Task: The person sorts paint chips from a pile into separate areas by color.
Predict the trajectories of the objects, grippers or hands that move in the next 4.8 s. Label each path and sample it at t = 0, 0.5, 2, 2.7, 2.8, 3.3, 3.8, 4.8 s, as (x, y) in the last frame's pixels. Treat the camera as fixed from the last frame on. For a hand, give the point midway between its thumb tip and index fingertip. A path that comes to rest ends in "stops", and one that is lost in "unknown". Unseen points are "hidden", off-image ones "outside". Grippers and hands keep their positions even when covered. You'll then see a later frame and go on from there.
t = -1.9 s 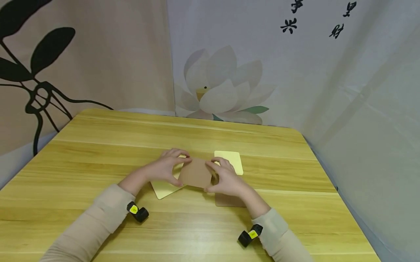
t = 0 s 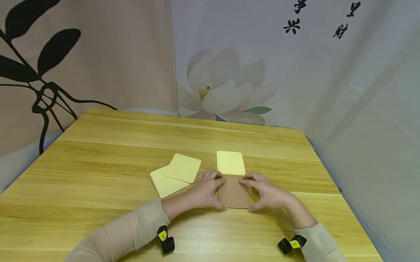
left hand: (223, 194) (222, 192) (185, 169) (177, 167) (176, 167) (176, 167) (176, 168) (183, 167)
right hand: (239, 195) (238, 192) (202, 171) (189, 170) stops

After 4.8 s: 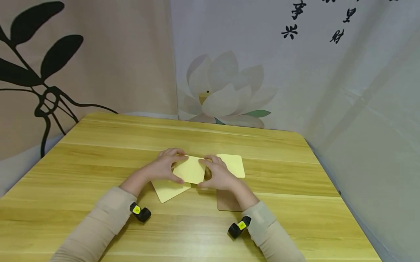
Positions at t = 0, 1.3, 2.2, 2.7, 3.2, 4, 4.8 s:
yellow paint chip: (190, 170) (222, 165) (231, 164) stops
left hand: (183, 169) (215, 166) (225, 165) (225, 166) (224, 164) (209, 164) (187, 168)
right hand: (194, 172) (227, 168) (236, 167) (235, 167) (234, 165) (223, 166) (204, 173)

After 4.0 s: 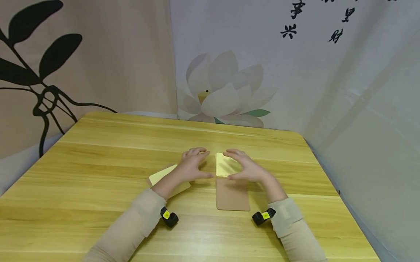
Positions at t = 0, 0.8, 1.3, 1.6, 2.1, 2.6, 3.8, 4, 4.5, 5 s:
yellow paint chip: (163, 175) (163, 175) (163, 175) (163, 175) (171, 183) (172, 184) (185, 177) (193, 175) (211, 170) (224, 165)
left hand: (208, 163) (186, 168) (173, 176) (168, 181) (160, 186) (161, 187) (175, 178) (183, 176) (201, 171) (215, 166)
right hand: (222, 165) (203, 172) (187, 175) (180, 178) (173, 179) (173, 180) (187, 175) (194, 173) (212, 170) (225, 166)

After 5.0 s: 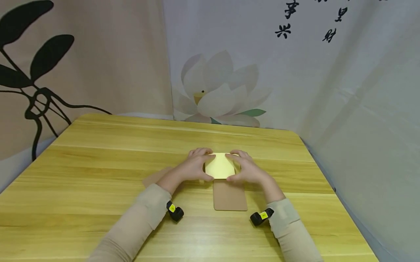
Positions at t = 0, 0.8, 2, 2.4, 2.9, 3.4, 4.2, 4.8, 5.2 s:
brown paint chip: (156, 178) (156, 178) (156, 178) (156, 178) (156, 178) (156, 178) (156, 178) (160, 188) (160, 188)
left hand: (211, 167) (220, 165) (219, 164) (213, 161) (198, 163) (181, 170) (158, 185) (151, 191) (150, 190)
right hand: (222, 166) (230, 164) (228, 164) (224, 164) (214, 167) (196, 173) (172, 180) (166, 181) (166, 182)

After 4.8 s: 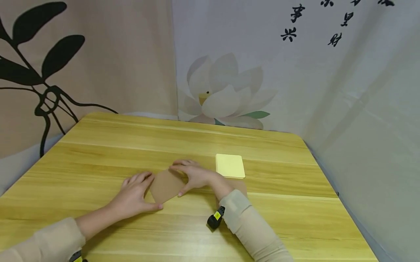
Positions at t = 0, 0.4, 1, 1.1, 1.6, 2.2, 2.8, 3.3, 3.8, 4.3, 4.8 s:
brown paint chip: (167, 186) (166, 185) (166, 185) (167, 185) (170, 183) (182, 180) (199, 179) (214, 180) (228, 185) (234, 190) (233, 193)
left hand: (155, 189) (155, 189) (155, 189) (155, 189) (157, 186) (169, 182) (186, 180) (201, 182) (215, 185) (223, 191) (222, 194)

